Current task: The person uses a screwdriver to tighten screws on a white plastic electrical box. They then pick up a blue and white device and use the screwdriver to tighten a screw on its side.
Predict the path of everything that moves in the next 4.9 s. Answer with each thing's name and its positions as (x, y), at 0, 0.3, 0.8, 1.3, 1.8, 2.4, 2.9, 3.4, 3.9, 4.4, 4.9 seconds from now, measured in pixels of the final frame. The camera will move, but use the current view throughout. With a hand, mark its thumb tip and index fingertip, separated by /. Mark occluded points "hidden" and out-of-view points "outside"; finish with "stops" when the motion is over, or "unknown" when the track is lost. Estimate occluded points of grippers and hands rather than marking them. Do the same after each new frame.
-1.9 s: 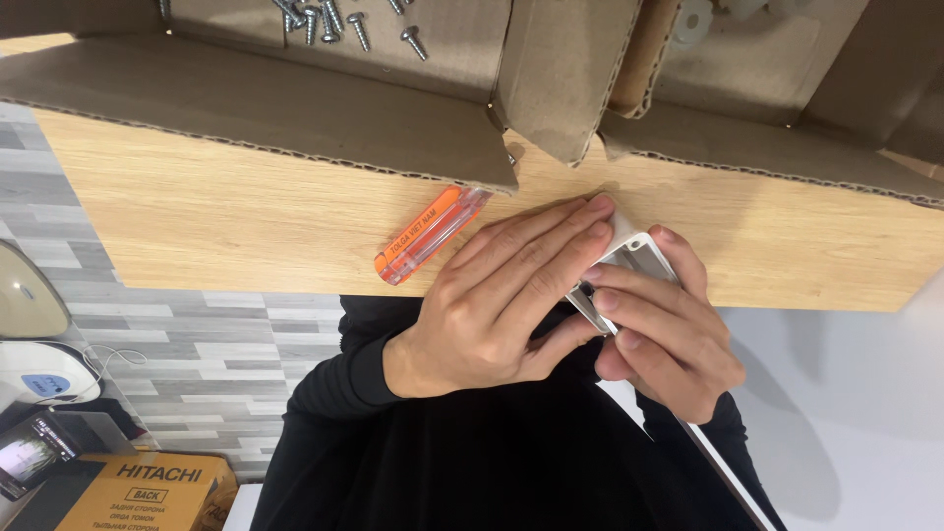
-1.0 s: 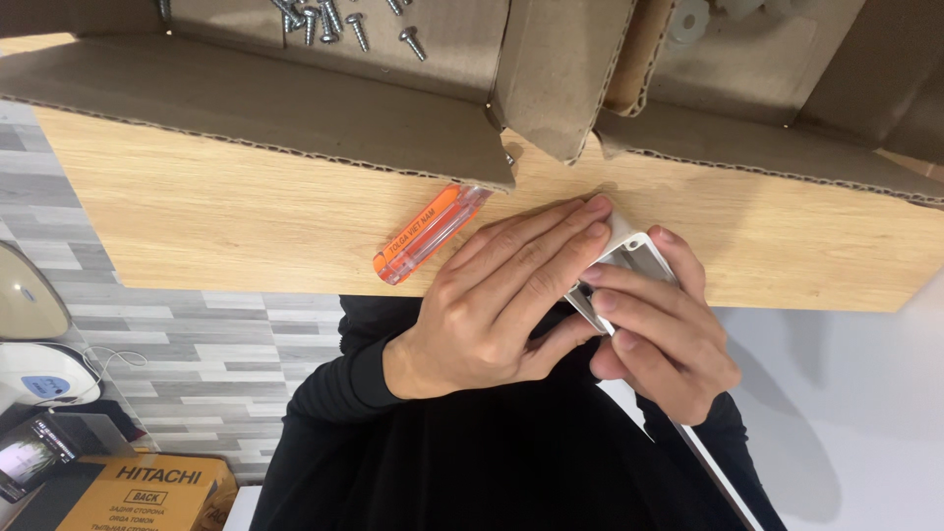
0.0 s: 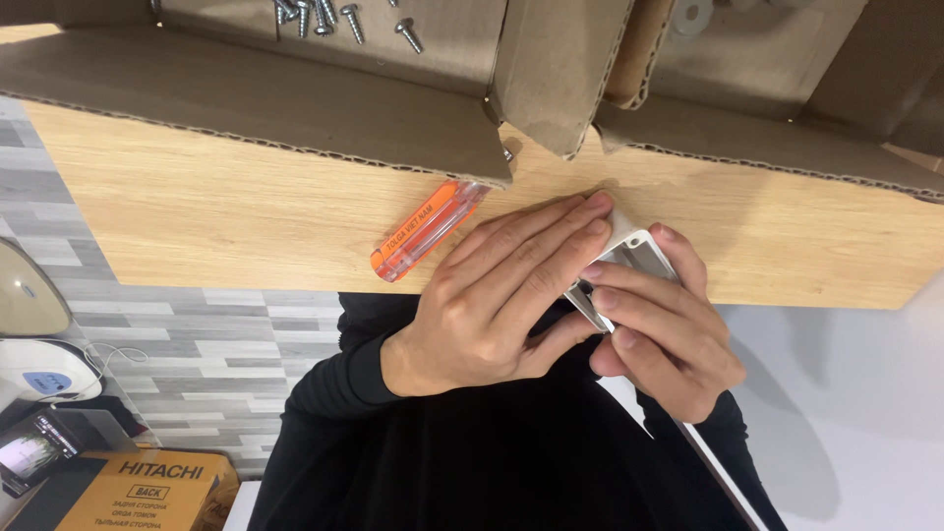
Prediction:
right hand: (601, 362)/(621, 344) (604, 361)/(621, 343) (608, 356)/(621, 323) (603, 351)/(619, 338) (602, 349)/(618, 333) (607, 351)/(623, 321) (605, 347)/(621, 332) (597, 340)/(613, 333) stops

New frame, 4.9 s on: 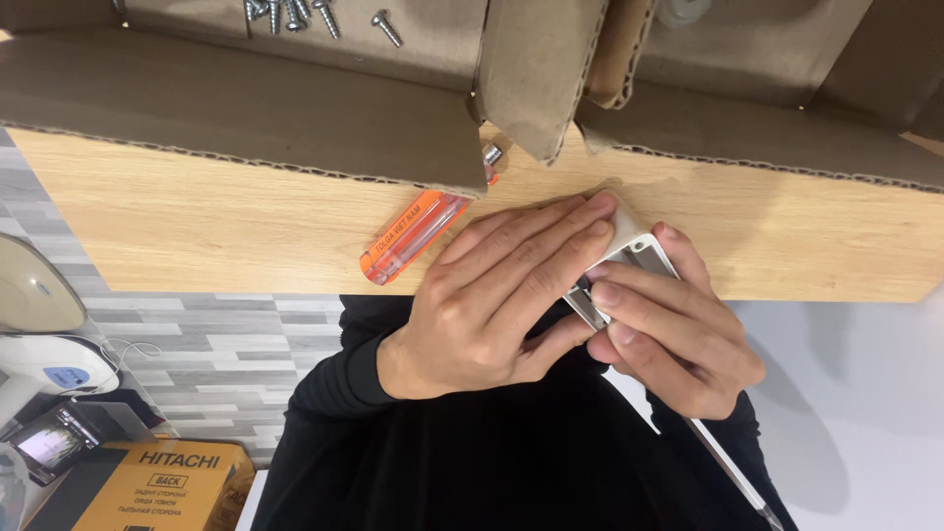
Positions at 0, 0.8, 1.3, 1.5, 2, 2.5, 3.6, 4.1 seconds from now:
metal screwdriver shaft: (684, 410) (692, 409) (691, 410) (690, 409) (695, 410) (690, 410) (682, 422) (681, 429)

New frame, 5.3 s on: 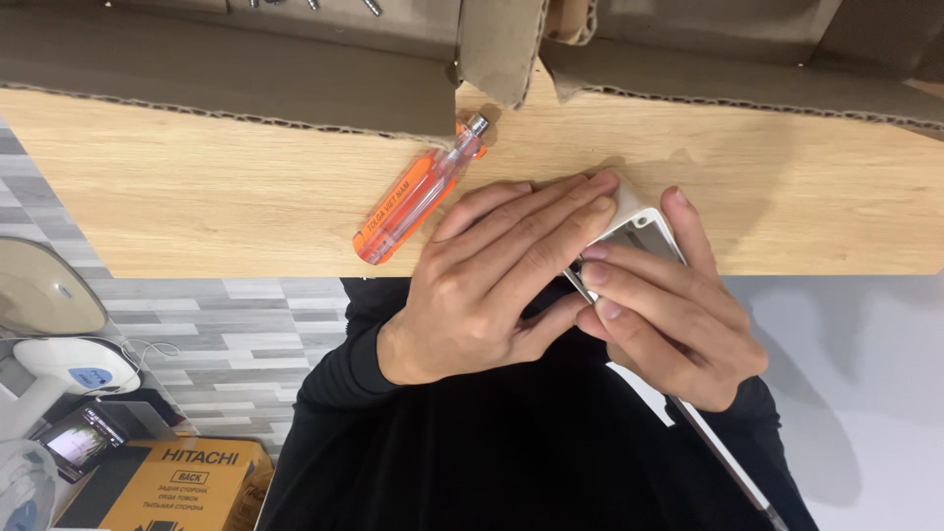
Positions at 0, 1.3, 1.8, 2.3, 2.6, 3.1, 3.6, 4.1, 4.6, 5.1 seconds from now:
white plastic electrical box: (624, 242) (629, 243) (632, 243) (637, 245) (639, 247) (641, 259) (641, 248) (646, 255) (644, 272) (644, 273)
metal screwdriver shaft: (677, 398) (681, 397) (678, 398) (682, 400) (694, 398) (871, 343) (868, 306) (794, 354) (789, 320) (817, 323)
left hand: (591, 285)/(608, 206) (606, 298)/(615, 205) (612, 303)/(616, 206) (614, 297)/(621, 204) (627, 311)/(621, 207) (632, 295)/(620, 208) (629, 285)/(622, 202) (653, 303)/(628, 206) (648, 320)/(635, 219) (638, 321)/(631, 217)
right hand: (583, 310)/(604, 310) (589, 309)/(610, 312) (588, 311)/(609, 308) (596, 308)/(609, 312) (578, 313)/(609, 304) (819, 309)/(829, 269) (870, 326)/(835, 267) (745, 354)/(734, 321) (671, 319)/(666, 279) (689, 302)/(695, 269)

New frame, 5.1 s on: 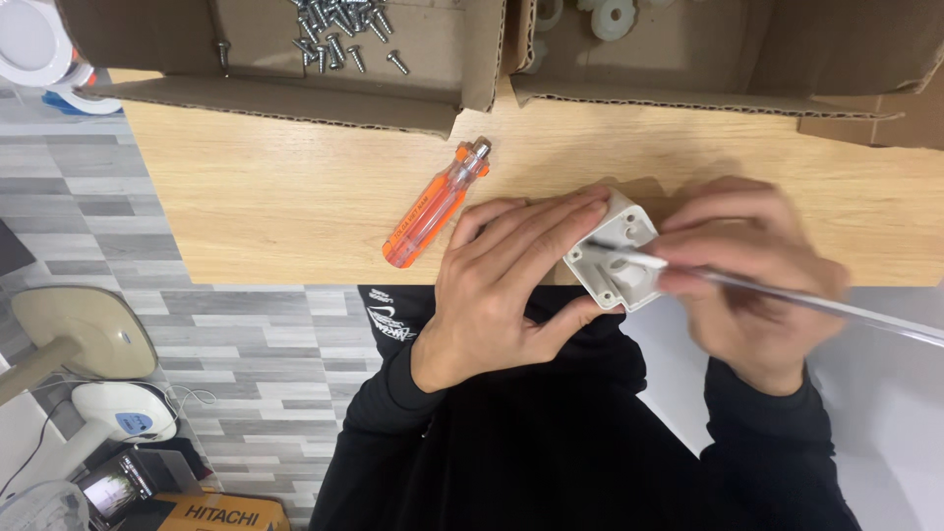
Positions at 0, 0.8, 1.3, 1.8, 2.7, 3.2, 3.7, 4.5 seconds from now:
white plastic electrical box: (615, 254) (622, 257) (620, 261) (624, 274) (624, 273) (626, 264) stops
metal screwdriver shaft: (770, 292) (809, 289) (840, 335) (811, 368) (705, 372) (703, 366) (697, 369) (689, 369)
left hand: (613, 294)/(602, 210) (614, 292)/(607, 212) (651, 347)/(574, 236) (644, 317)/(652, 221) (652, 291)/(643, 220) (647, 295)/(641, 219) stops
right hand: (661, 284)/(664, 256) (754, 289)/(734, 259) (766, 315)/(796, 295) (753, 334)/(741, 316) (639, 324)/(669, 311) (637, 317)/(662, 300) (634, 308)/(663, 310) (624, 299)/(653, 308)

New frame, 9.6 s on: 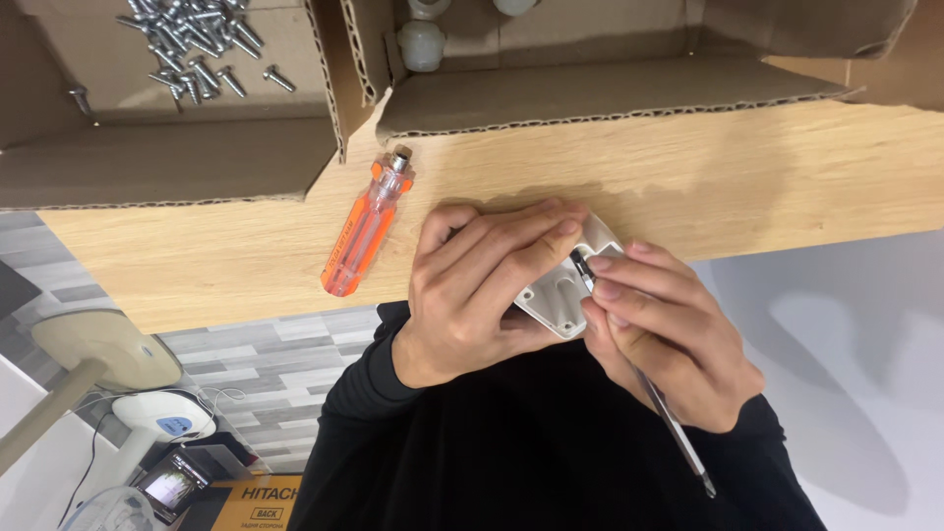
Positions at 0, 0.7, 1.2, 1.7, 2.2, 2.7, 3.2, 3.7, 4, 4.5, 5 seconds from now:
white plastic electrical box: (568, 283) (566, 283) (566, 284) (567, 284) (568, 283) (577, 281) (585, 278) (592, 262) stops
metal screwdriver shaft: (643, 375) (657, 373) (658, 372) (659, 373) (659, 375) (690, 386) (690, 398) (646, 393) (641, 389) (632, 382) (641, 383)
left hand: (592, 296)/(573, 231) (594, 300)/(575, 231) (597, 298)/(575, 230) (597, 299)/(576, 230) (594, 295)/(578, 233) (610, 306)/(571, 231) (579, 306)/(590, 219) (603, 300)/(569, 229) (597, 299)/(567, 231) stops
right hand: (580, 299)/(601, 311) (587, 312)/(612, 316) (584, 309)/(609, 316) (582, 309)/(608, 319) (582, 303)/(612, 322) (615, 328)/(643, 329) (635, 327)/(639, 336) (590, 324)/(608, 322) (592, 335)/(606, 333) (592, 312)/(604, 322) (599, 326)/(611, 330)

